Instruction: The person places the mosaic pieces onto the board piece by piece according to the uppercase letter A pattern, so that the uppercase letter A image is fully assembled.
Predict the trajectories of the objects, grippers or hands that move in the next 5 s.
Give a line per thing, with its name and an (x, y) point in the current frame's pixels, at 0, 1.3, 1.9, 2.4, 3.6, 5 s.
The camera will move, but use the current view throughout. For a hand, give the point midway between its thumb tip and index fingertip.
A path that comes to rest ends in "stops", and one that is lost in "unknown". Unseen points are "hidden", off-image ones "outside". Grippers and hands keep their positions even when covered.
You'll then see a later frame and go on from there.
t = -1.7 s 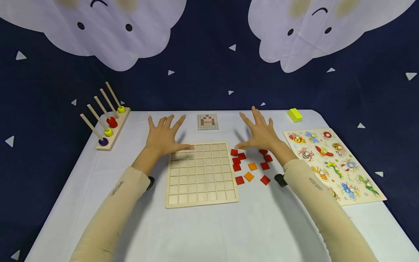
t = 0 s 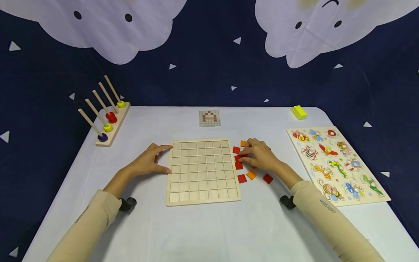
red square mosaic tile: (238, 158) (226, 152) (206, 145) (199, 144) stops
red square mosaic tile: (244, 155) hidden hidden hidden (243, 152) (224, 153)
right hand: (239, 159) (228, 154) (208, 146) (201, 147) (243, 152) (227, 155)

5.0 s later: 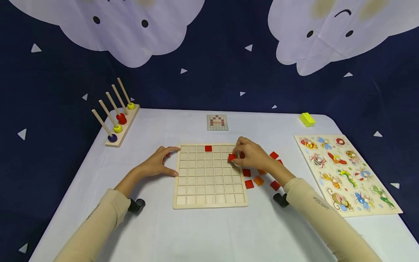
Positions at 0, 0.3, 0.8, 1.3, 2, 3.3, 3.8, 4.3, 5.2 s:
red square mosaic tile: (232, 157) (219, 155) (202, 155) stops
red square mosaic tile: (242, 155) (242, 155) (242, 155) (242, 155) hidden (244, 156) (234, 157) (207, 158) (193, 163)
right hand: (234, 159) (220, 157) (203, 156) (201, 159) (220, 151) (248, 158) (237, 159) (211, 160) (196, 163)

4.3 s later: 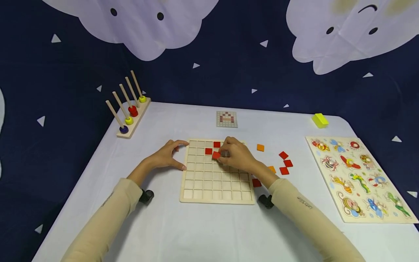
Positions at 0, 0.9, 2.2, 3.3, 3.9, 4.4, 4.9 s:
red square mosaic tile: (216, 155) (202, 159) stops
red square mosaic tile: (255, 172) (255, 172) (255, 172) (255, 170) (247, 168) (226, 167) (211, 168)
right hand: (219, 157) (204, 159) (230, 158) (255, 172) (248, 170) (226, 169) (211, 169)

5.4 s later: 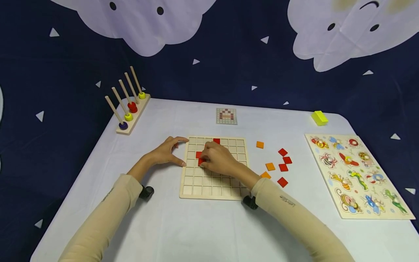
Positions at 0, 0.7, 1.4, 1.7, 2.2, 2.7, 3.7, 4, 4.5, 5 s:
red square mosaic tile: (256, 180) (256, 180) (256, 180) (256, 179) (256, 178) (259, 177) (228, 172) (216, 172) (202, 172) (198, 171)
right hand: (201, 163) (198, 164) (231, 167) (245, 175) (256, 181) (259, 180) (228, 175) (217, 175) (202, 173) (198, 173)

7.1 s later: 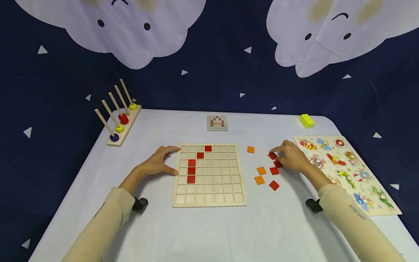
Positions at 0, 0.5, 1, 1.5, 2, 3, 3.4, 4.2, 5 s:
red square mosaic tile: (272, 156) (273, 155) (260, 152) (235, 154) (218, 155) stops
red square mosaic tile: (278, 164) (278, 164) (278, 164) (278, 164) (278, 164) (278, 164) (279, 165) (279, 166) (258, 161)
right hand: (275, 155) (275, 156) (261, 155) (238, 156) (219, 157) (225, 154) (261, 161) (281, 168) (259, 164)

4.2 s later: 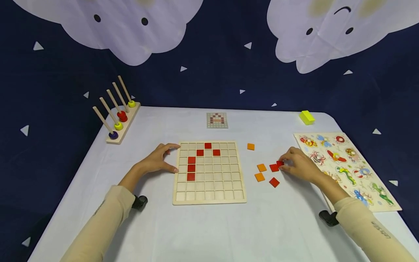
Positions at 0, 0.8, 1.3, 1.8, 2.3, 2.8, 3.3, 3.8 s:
red square mosaic tile: (280, 164) (258, 158) (230, 159) (225, 159) stops
red square mosaic tile: (274, 167) (274, 167) (274, 167) (274, 167) (274, 167) (274, 167) (274, 169) (256, 165)
right hand: (281, 165) (259, 161) (230, 161) (225, 161) (241, 159) (273, 168) (276, 170) (258, 167)

